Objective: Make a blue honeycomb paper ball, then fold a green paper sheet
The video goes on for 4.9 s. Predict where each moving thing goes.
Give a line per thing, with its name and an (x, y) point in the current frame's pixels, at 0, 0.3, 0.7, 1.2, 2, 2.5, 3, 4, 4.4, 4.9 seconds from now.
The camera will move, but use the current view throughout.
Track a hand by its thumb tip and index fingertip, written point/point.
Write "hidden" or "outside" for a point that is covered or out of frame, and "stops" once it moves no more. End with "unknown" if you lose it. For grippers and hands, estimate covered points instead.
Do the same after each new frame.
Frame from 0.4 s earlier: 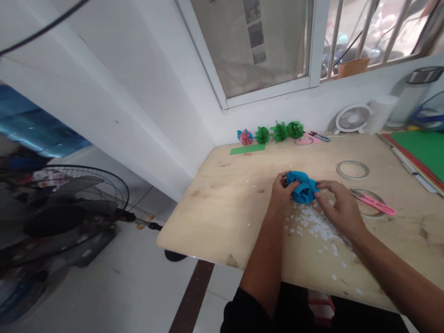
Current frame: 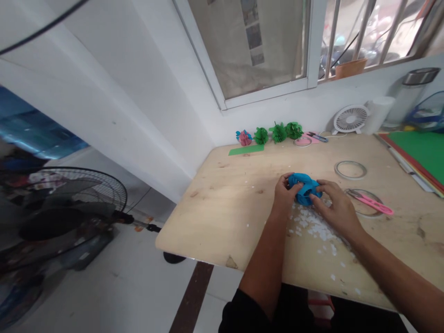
blue honeycomb paper ball: (304, 189) (304, 191) (308, 191) (306, 190) (304, 192) (306, 190) (309, 188) (313, 193) (309, 193) (309, 192)
left hand: (303, 184)/(295, 175) (308, 188)/(298, 174) (310, 200)/(299, 170) (308, 192)/(296, 170) (308, 191)/(296, 171) (306, 197)/(295, 169) (311, 194)/(295, 168) (317, 193)/(303, 173) (313, 191)/(299, 172) (312, 192)/(298, 171)
right hand: (312, 195)/(313, 193) (315, 193)/(315, 194) (320, 189)/(318, 194) (319, 191)/(316, 194) (315, 193)/(314, 195) (317, 191)/(315, 193) (317, 190)/(316, 192) (319, 190)/(319, 187) (319, 192)/(314, 191) (319, 191)/(315, 194)

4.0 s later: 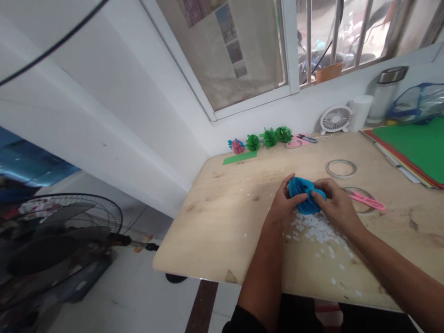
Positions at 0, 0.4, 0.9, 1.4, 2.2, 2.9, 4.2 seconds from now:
blue honeycomb paper ball: (306, 195) (303, 195) (302, 194) (302, 194) (299, 193) stops
left hand: (308, 196)/(295, 176) (304, 194)/(291, 175) (304, 195)/(290, 175) (304, 194)/(290, 174) (303, 192)/(288, 173) (304, 192)/(288, 172) (291, 189)/(285, 172)
right hand: (311, 192)/(311, 188) (310, 194)/(307, 193) stops

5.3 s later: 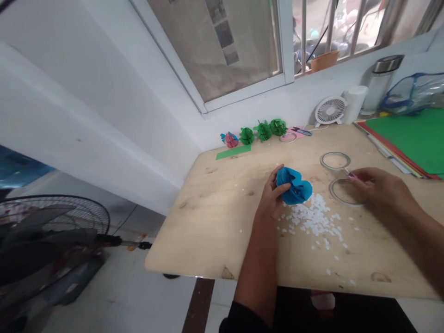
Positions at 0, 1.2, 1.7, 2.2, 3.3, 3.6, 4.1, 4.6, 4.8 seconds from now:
blue honeycomb paper ball: (293, 187) (286, 183) stops
pink thread snips: (354, 177) (420, 177) (433, 179) outside (395, 188) (410, 181) (406, 178) (388, 189) (372, 189)
thin roll of double-sided tape: (348, 191) (348, 191) (348, 191) (350, 188) (344, 186) (350, 190) (349, 192) (334, 190) (332, 187)
left hand: (291, 185)/(283, 166) (283, 187)/(271, 167) (313, 184)/(314, 172) (357, 201)/(358, 203) (356, 193)/(346, 193) (364, 196)/(348, 177) (355, 194)/(354, 192) (337, 190)/(339, 188) (333, 188)/(336, 186)
right hand: (349, 180)/(351, 179) (372, 170)/(370, 170) unknown

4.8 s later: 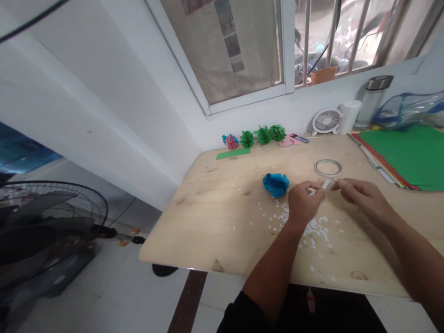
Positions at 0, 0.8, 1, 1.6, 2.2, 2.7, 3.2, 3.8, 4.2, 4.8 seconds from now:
thin roll of double-sided tape: (321, 191) (317, 191) (317, 191) (317, 192) (314, 192) stops
right hand: (336, 181)/(334, 194) (330, 186)/(335, 198) (329, 188)/(334, 199) stops

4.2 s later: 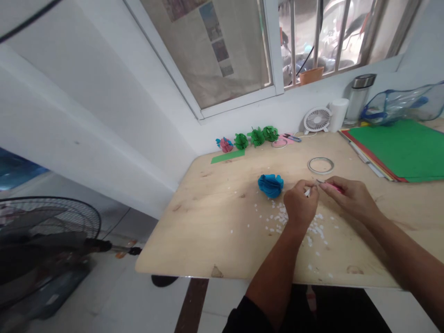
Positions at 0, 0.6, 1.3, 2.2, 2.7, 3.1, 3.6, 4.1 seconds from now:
pink thread snips: (331, 187) (330, 187) (331, 186) (353, 176) (347, 180) (330, 188) (327, 191) (325, 192)
thin roll of double-sided tape: (309, 191) (308, 191) (310, 193) (322, 193) (329, 194) stops
left hand: (313, 188)/(315, 186) (314, 187)/(317, 185) (316, 189)/(320, 185) (340, 185)/(336, 185) (323, 187)/(328, 183) (319, 184)/(318, 184) (319, 186)/(316, 189) (315, 188)/(312, 192)
right hand: (321, 185)/(323, 192) (319, 186)/(321, 191) (320, 186)/(320, 191) (343, 174)/(342, 176) (337, 177)/(340, 178) (322, 186)/(328, 185) (320, 188)/(324, 187) (319, 190)/(322, 188)

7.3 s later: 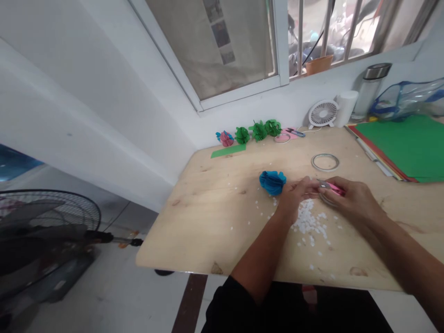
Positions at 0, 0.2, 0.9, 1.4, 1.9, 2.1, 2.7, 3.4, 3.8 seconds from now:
pink thread snips: (332, 188) (330, 186) (333, 188) (345, 186) (336, 183) (338, 182) (334, 181) stops
left hand: (312, 175)/(320, 186) (311, 174)/(319, 184) (316, 175)/(322, 185) (333, 183)/(336, 187) (338, 196)/(330, 186) (328, 187)/(330, 185) (264, 170)/(262, 165) (266, 178)/(271, 173) (264, 178)/(272, 176)
right hand: (322, 189)/(320, 189) (325, 185)/(325, 180) (327, 185)/(326, 188) (350, 171)/(351, 172) (349, 173)/(350, 174) (346, 174)/(348, 176) (287, 169)/(291, 173) (287, 176)/(287, 178) (287, 176)/(287, 178)

